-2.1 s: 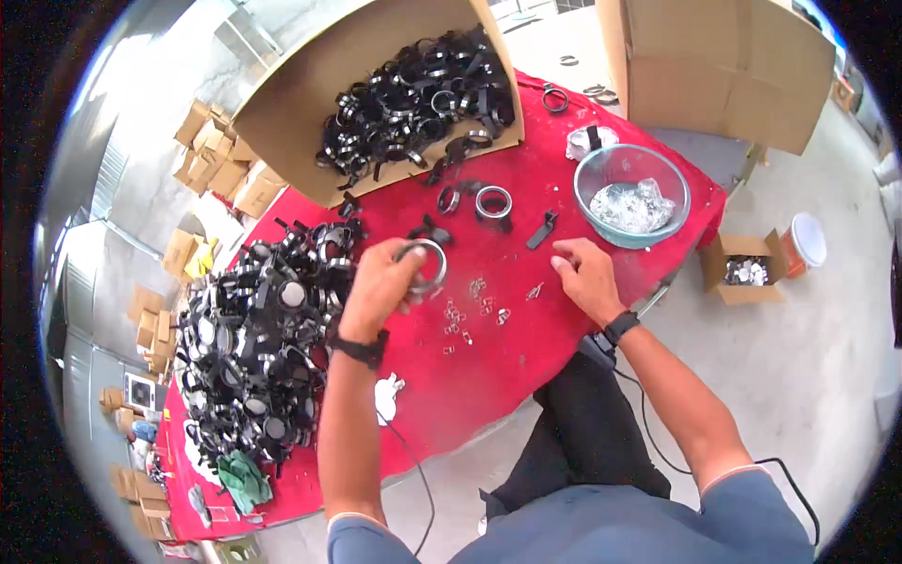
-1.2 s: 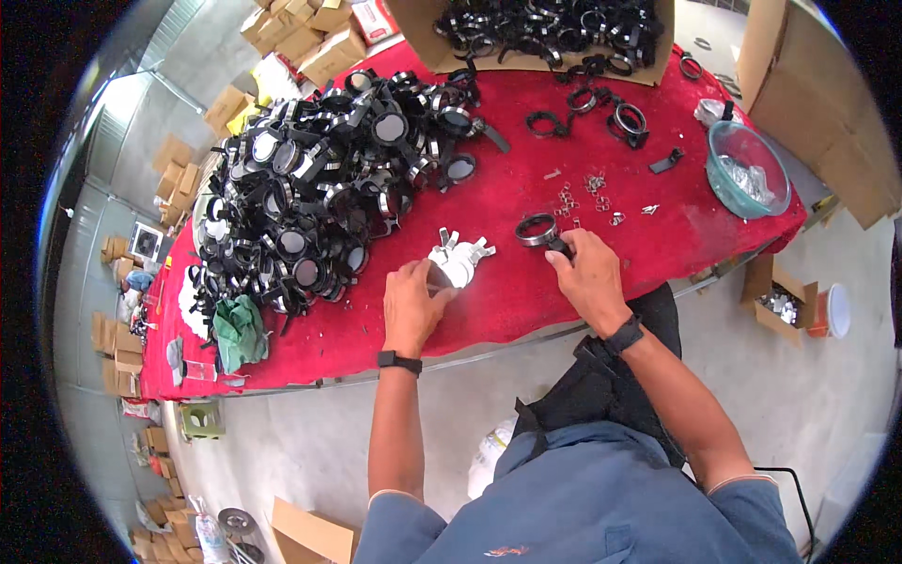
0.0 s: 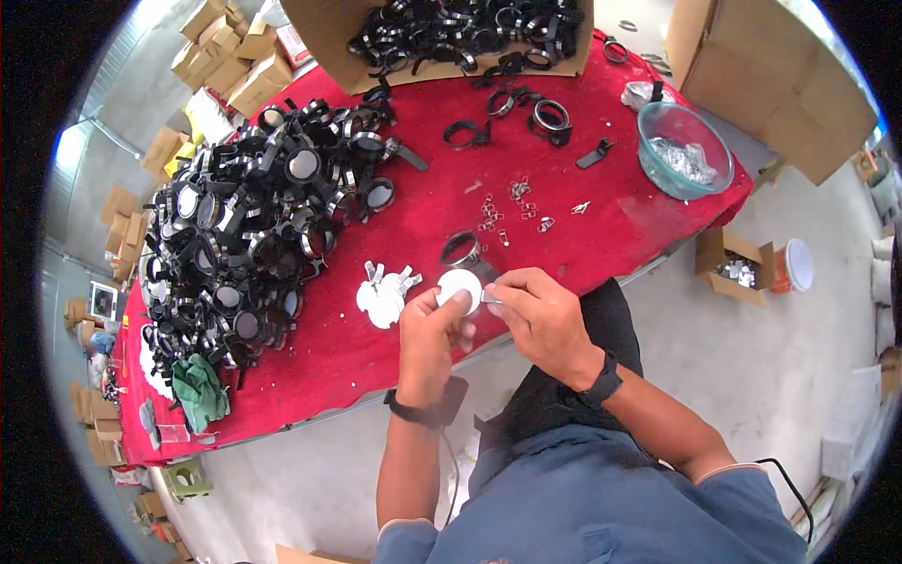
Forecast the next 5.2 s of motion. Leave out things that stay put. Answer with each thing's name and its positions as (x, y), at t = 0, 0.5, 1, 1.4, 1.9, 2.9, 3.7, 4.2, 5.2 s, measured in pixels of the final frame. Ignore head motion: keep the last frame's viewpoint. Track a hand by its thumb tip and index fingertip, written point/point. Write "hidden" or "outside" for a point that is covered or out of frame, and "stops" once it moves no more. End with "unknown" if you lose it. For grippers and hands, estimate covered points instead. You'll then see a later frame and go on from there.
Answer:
round shiny lid with tab: (459, 290) (526, 224) (460, 243) (472, 244) (459, 253) (462, 257) (463, 243) stops
small wire spring clip: hidden hidden hidden hidden hidden hidden hidden (492, 256) (469, 255)
left hand: (463, 291)/(469, 296) (446, 272)/(420, 238) (471, 260)/(444, 238) (470, 261)/(458, 242) (456, 280)/(448, 257) (484, 300)/(462, 262) (484, 280)/(462, 244) (484, 279)/(463, 244) (462, 262)/(460, 239)
right hand: (499, 305)/(492, 287) (552, 229)/(548, 222) (482, 246)/(481, 240) (488, 253)/(487, 249) (469, 249)/(479, 247) (500, 178)/(500, 174) (498, 258)/(487, 253) (507, 250)/(493, 239) (482, 256)/(478, 246)

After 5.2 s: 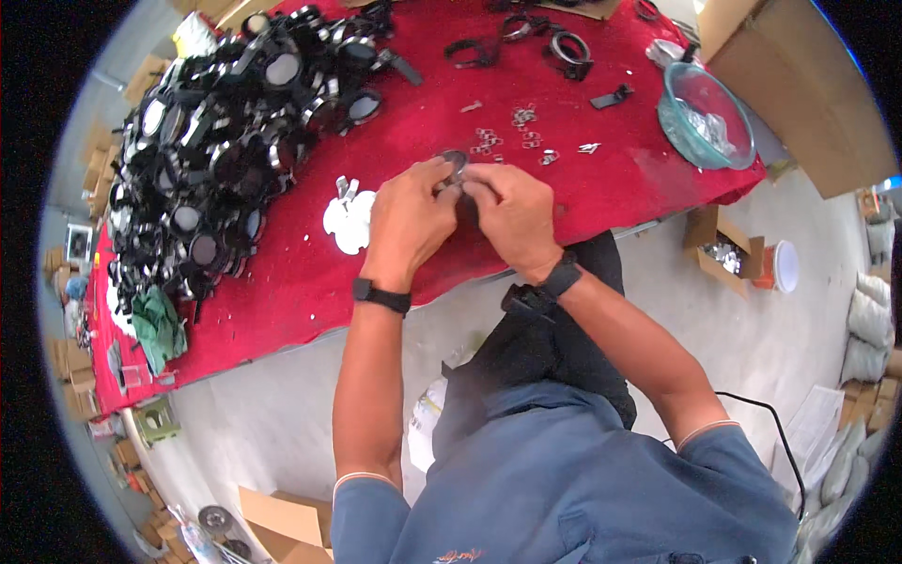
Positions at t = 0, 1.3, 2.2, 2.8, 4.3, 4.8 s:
right hand: (474, 181)/(470, 170) (591, 131)/(584, 120) (464, 177)/(463, 184) (476, 191)/(464, 181) (463, 179)/(461, 177) (474, 204)/(464, 184)

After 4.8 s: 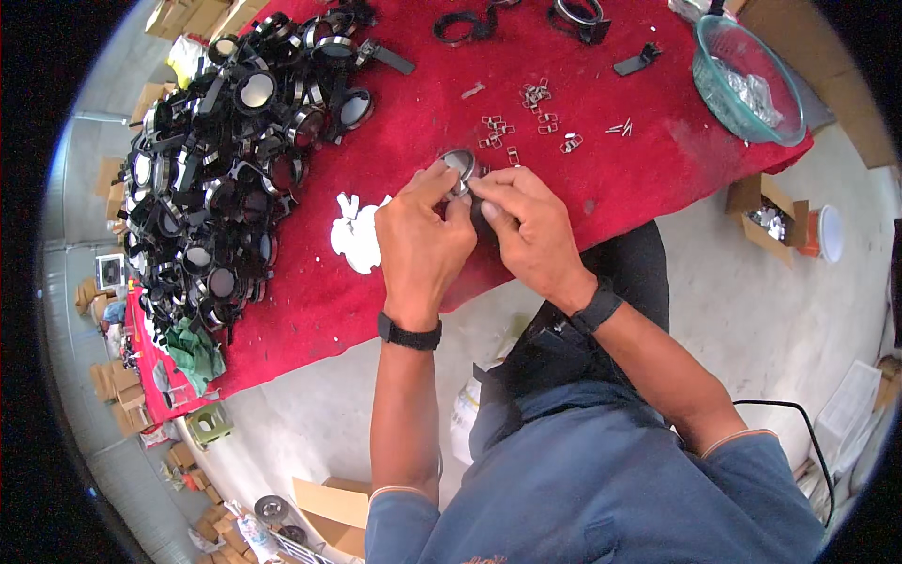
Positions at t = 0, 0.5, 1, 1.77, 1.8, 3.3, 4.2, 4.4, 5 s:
metal ring with black handle: (455, 28) (455, 28) (455, 28) (455, 28) (455, 28) (455, 28) (455, 28) (459, 38) (491, 303)
black plastic handle piece: (637, 61) (637, 61) (637, 61) (565, 69) (543, 91) (653, 48) (665, 34) stops
left hand: (454, 198)/(455, 172) (455, 201)/(449, 171) (458, 200)/(452, 172) (491, 213)/(452, 171) (494, 211)/(455, 169) (441, 251)/(430, 142) (380, 19)/outside (444, 57)/(445, 42) (480, 275)/(502, 258)
right hand: (488, 207)/(474, 185) (474, 182)/(481, 188) (491, 215)/(475, 191) (577, 69)/(578, 68) (561, 88)/(563, 88) (660, 76)/(652, 50) (662, 113)/(663, 89) (659, 112)/(658, 89) (542, 287)/(522, 243)

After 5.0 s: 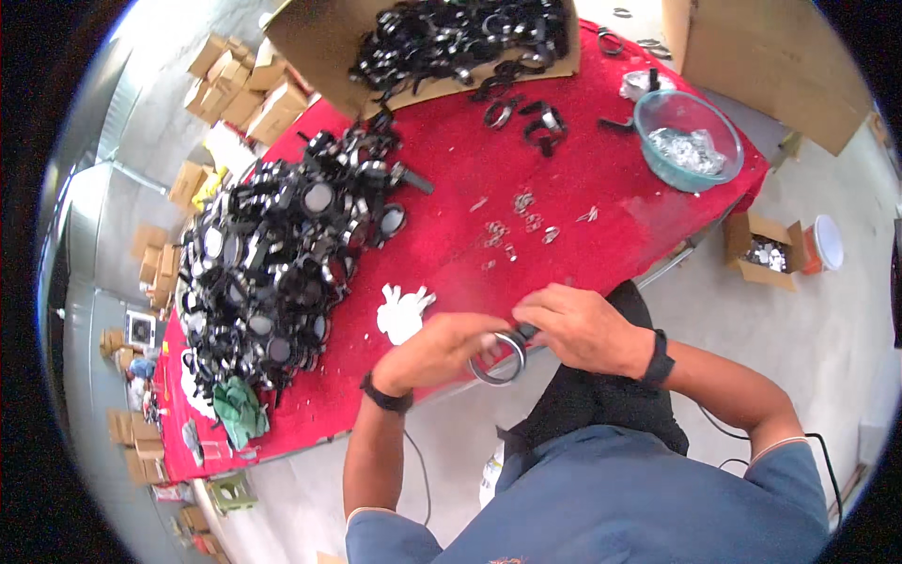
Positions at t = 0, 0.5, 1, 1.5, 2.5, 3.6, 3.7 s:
metal ring with black handle: (498, 357) (464, 258) (463, 261) (463, 261) (470, 261) (467, 267) (467, 268)
round shiny lid with tab: hidden (395, 326) (444, 359) (476, 362) (472, 254) (467, 263) (467, 264)
left hand: (490, 339)/(507, 328) (408, 335)/(386, 332) (437, 364)/(438, 362) (478, 346)/(484, 351) (480, 268)/(457, 250) (472, 292)/(457, 266) (473, 294)/(456, 264)
right hand: (538, 345)/(516, 311) (487, 287)/(498, 267) (464, 353)/(446, 331) (511, 350)/(501, 341) (492, 256)/(489, 252) (477, 259)/(492, 260) (476, 260)/(491, 261)

